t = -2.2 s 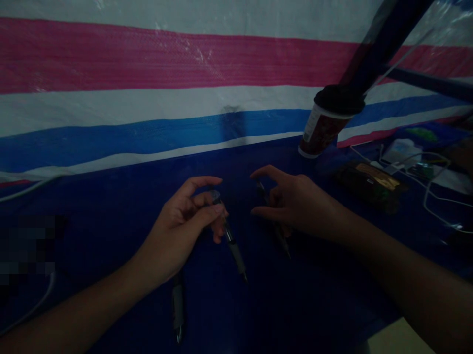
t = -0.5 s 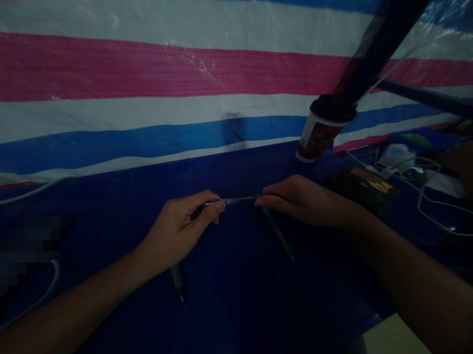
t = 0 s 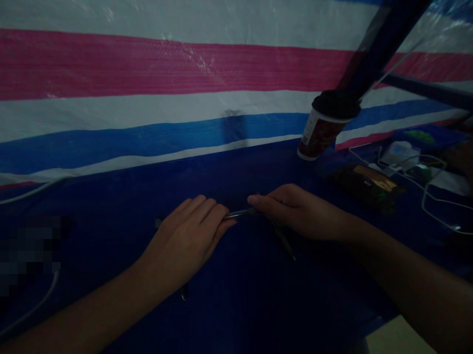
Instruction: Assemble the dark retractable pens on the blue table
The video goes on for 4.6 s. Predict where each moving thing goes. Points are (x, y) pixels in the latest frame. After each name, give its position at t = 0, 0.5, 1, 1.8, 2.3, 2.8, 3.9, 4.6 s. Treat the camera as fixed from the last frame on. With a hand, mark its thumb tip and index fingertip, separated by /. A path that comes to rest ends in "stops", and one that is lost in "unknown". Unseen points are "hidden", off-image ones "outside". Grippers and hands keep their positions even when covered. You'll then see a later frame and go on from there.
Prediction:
dark retractable pen with gray grip: (238, 213) (235, 199) (235, 204) (235, 201) (233, 194) (232, 191) (238, 177) (230, 205)
left hand: (236, 219)/(225, 226) (225, 206)/(228, 206) (226, 212)/(216, 233) (224, 207)/(222, 212) (217, 200)/(222, 205) (218, 200)/(215, 199) (217, 198)/(215, 201) (217, 199)/(221, 211)
right hand: (245, 204)/(281, 222) (235, 184)/(271, 210) (226, 190)/(265, 209) (245, 209)/(252, 200) (245, 190)/(250, 193) (250, 188)/(253, 186) (275, 139)/(279, 136) (246, 182)/(263, 201)

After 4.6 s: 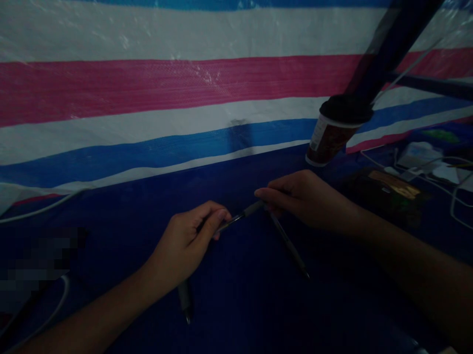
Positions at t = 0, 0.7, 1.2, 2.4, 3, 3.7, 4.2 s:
dark retractable pen with gray grip: (238, 216) (238, 206) (238, 206) (242, 219) (236, 188) (255, 179) (246, 191)
dark retractable pen with gray grip: (183, 293) (183, 293) (183, 293) (183, 293) (183, 293) (183, 293) (173, 271)
left hand: (225, 211)/(229, 222) (231, 211)/(229, 213) (232, 209)/(230, 207) (228, 226)/(244, 215) (216, 196)/(209, 170) (178, 180)/(182, 181) (188, 194)/(185, 193)
right hand: (254, 193)/(273, 212) (254, 205)/(256, 192) (252, 201)/(261, 207) (244, 208)/(275, 231) (237, 210)/(243, 206) (237, 191)/(256, 139) (237, 204)/(239, 148)

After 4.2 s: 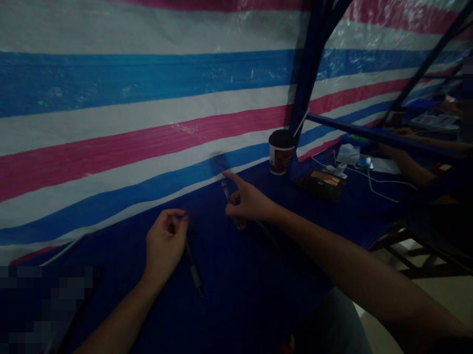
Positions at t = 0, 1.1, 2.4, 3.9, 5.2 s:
dark retractable pen with gray grip: (231, 204) (234, 213) (241, 225) (246, 237) (246, 237)
dark retractable pen with gray grip: (192, 264) (193, 277) (209, 245) (215, 217) (215, 214)
left hand: (189, 215)/(185, 215) (211, 224)/(203, 221) (205, 214)/(201, 211) (206, 214)/(205, 217) (206, 213)/(208, 228)
right hand: (225, 214)/(220, 175) (223, 207)/(218, 184) (223, 215)/(217, 197) (220, 213)/(244, 223) (231, 210)/(231, 205)

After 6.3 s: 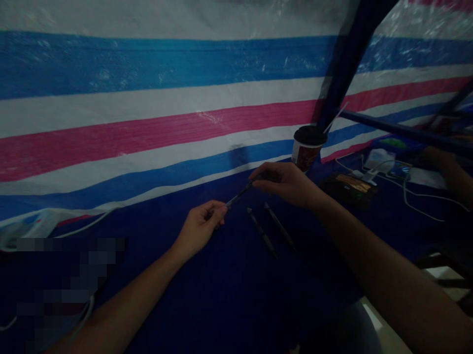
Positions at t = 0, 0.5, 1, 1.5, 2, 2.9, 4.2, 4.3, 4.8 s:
dark retractable pen with gray grip: (236, 199) (241, 190) (235, 199) (239, 204) (235, 200) (236, 201) (236, 222) (242, 227) (255, 206)
left hand: (228, 206)/(227, 213) (227, 207)/(228, 210) (227, 206)/(232, 213) (228, 206)/(229, 213) (226, 203)/(228, 211) (223, 201)/(220, 219) (240, 213)/(225, 236) (238, 210)/(228, 230) (234, 204)/(237, 224)
right hand: (252, 185)/(251, 182) (256, 173)/(259, 168) (252, 191)/(249, 188) (253, 188)/(260, 192) (252, 187)/(257, 193) (248, 194)/(263, 207) (237, 240)/(216, 206) (237, 235)/(217, 198) (243, 209)/(240, 187)

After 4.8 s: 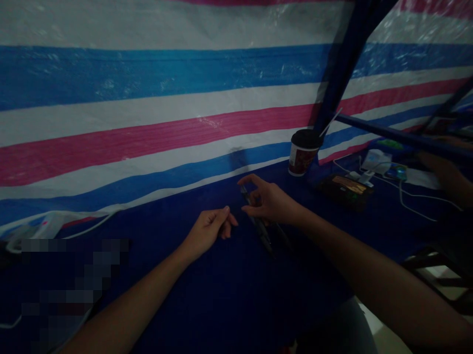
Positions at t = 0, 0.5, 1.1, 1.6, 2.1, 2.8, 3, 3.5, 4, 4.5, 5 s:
dark retractable pen with gray grip: (261, 234) (261, 234) (261, 234) (261, 234) (261, 234) (261, 234) (261, 234) (261, 234) (261, 234) (250, 258) (225, 264)
dark retractable pen with gray grip: (253, 208) (257, 214) (262, 219) (264, 217) (264, 217) (266, 215) (266, 218) (267, 232) (266, 233) (256, 252) (231, 265)
dark retractable pen with gray grip: (283, 234) (283, 234) (283, 234) (283, 234) (283, 234) (283, 234) (283, 234) (283, 234) (279, 233) (259, 221) (235, 211)
left hand: (233, 206)/(235, 226) (234, 208)/(236, 227) (236, 209)/(237, 227) (236, 209)/(236, 226) (236, 208)/(236, 226) (236, 210)/(237, 227) (235, 209)/(236, 227) (238, 212)/(238, 229) (244, 225)/(247, 223) (245, 227)/(245, 236) (233, 215)/(227, 214)
right hand: (241, 211)/(238, 190) (243, 215)/(241, 194) (244, 217)/(241, 195) (247, 214)/(242, 193) (248, 216)/(243, 190) (248, 214)/(245, 191) (248, 214)/(245, 194) (252, 217)/(249, 200) (262, 226)/(280, 233) (257, 220)/(261, 222) (244, 200)/(252, 210)

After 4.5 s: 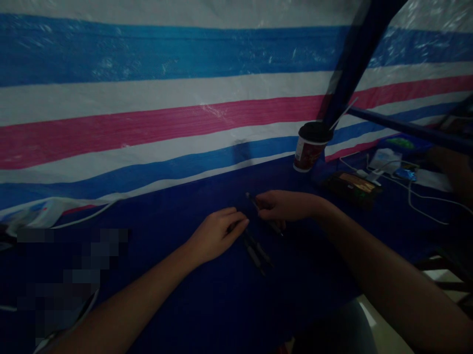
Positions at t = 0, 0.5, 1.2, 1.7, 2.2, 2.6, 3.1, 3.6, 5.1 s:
dark retractable pen with gray grip: (251, 252) (224, 257) stops
dark retractable pen with gray grip: (256, 247) (230, 258) stops
dark retractable pen with gray grip: (265, 213) (242, 200) (243, 207) (242, 204) (240, 199) (240, 197) (237, 194) (246, 184) (244, 196)
left hand: (247, 221)/(245, 229) (235, 208)/(229, 207) (238, 214)/(233, 211) (232, 205)/(228, 224) (229, 199)/(224, 220) (228, 199)/(225, 219) (227, 198)/(227, 216) (233, 206)/(234, 204) (232, 205)/(234, 202)
right hand: (259, 214)/(263, 216) (246, 193)/(254, 204) (246, 193)/(246, 201) (250, 187)/(246, 181) (251, 191)/(251, 184) (254, 198)/(250, 179) (255, 184)/(257, 181) (263, 169)/(266, 160) (255, 185)/(263, 193)

